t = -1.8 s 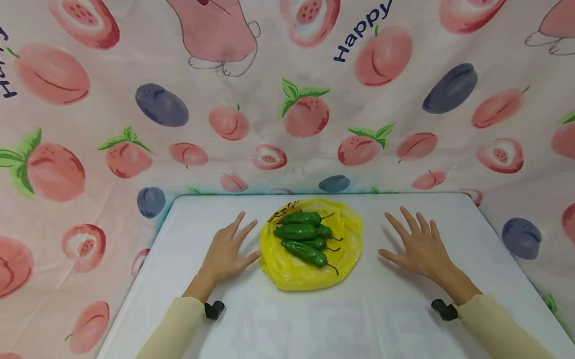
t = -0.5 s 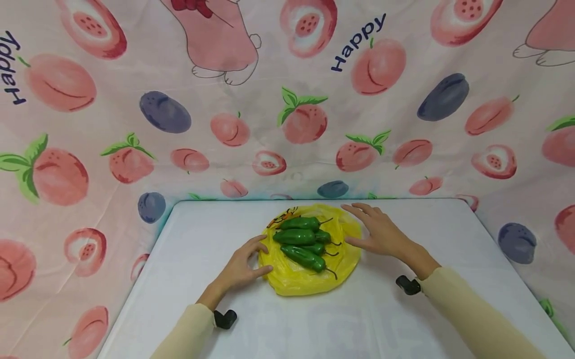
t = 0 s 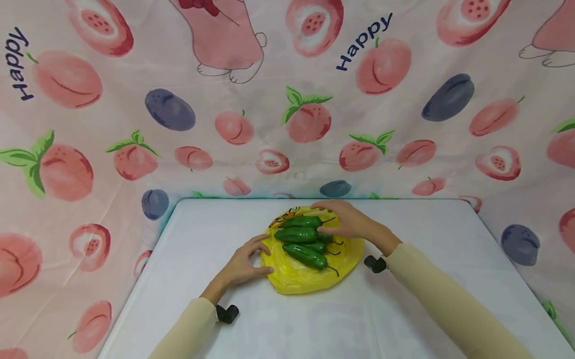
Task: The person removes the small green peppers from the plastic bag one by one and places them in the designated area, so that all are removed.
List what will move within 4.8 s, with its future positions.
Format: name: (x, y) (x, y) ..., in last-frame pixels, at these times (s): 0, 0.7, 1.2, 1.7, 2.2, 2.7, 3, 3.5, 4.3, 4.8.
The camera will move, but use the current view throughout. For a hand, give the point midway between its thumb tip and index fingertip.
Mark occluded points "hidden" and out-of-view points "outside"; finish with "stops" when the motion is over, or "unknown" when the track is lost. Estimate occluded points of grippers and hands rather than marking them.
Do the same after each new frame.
green pepper: (303, 221) (298, 222) (296, 221) (296, 222) (299, 221) (307, 219) (312, 217) (319, 216) (345, 212) (361, 211)
right hand: (316, 219) (302, 220) (298, 222) (299, 223) (301, 222) (308, 219) (313, 217) (320, 216) (345, 212) (361, 211)

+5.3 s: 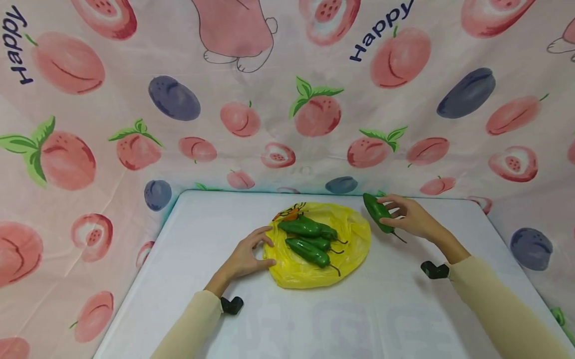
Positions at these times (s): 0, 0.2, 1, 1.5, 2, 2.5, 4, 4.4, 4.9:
green pepper: (378, 213) (381, 215) (385, 223) (385, 223) (386, 224) stops
right hand: (379, 212) (382, 214) (384, 220) (385, 221) (385, 221) (385, 221) (389, 216) (381, 210) (365, 206)

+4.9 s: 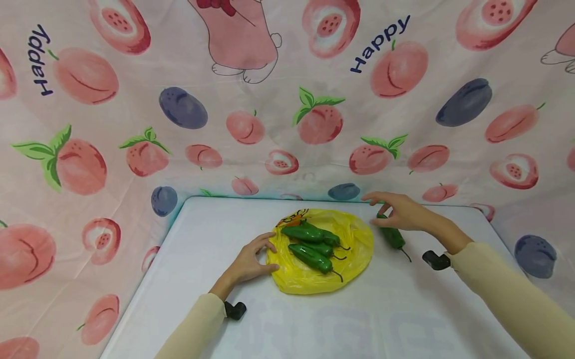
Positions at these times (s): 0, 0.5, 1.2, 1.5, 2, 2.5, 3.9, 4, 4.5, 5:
green pepper: (303, 233) (303, 233) (303, 233) (303, 233) (303, 233) (300, 232) (302, 230) (303, 230) (312, 225) (333, 217)
right hand: (367, 212) (347, 210) (318, 215) (307, 220) (299, 228) (298, 232) (300, 230) (301, 230) (310, 224) (330, 218)

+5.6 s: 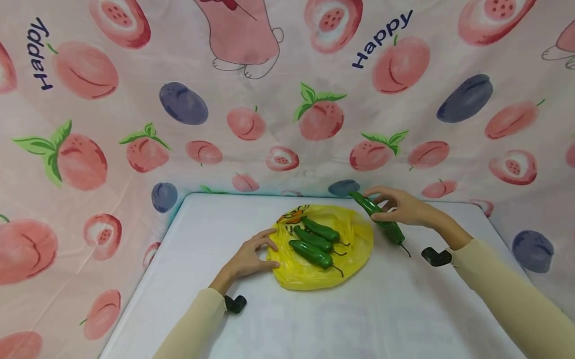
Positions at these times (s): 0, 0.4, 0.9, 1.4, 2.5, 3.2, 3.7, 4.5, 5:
green pepper: (370, 207) (396, 209) (411, 213) (413, 216) (408, 226) (408, 227) (410, 228) stops
right hand: (368, 207) (393, 206) (409, 208) (413, 211) (404, 220) (402, 222) (403, 222) (408, 223) (409, 221)

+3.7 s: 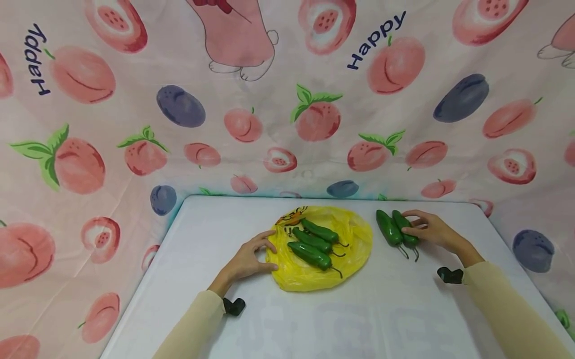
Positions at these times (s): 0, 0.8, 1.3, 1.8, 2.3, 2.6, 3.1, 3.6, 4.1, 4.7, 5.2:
right hand: (402, 222) (407, 224) (407, 221) (408, 218) (403, 216) (395, 213) (379, 207) (362, 202) (345, 199) (326, 205) (320, 219)

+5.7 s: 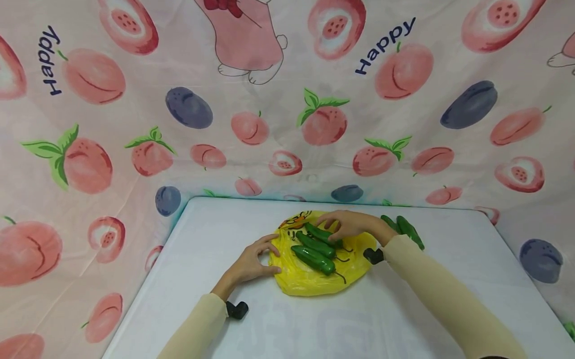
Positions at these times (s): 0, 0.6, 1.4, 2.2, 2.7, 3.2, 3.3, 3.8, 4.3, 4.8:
green pepper: (323, 235) (324, 236) (325, 235) (328, 238) (324, 226) (324, 224) (326, 224) (351, 221) (387, 218) (416, 222)
right hand: (323, 233) (320, 236) (320, 237) (325, 238) (323, 226) (324, 224) (326, 225) (350, 221) (386, 219) (414, 220)

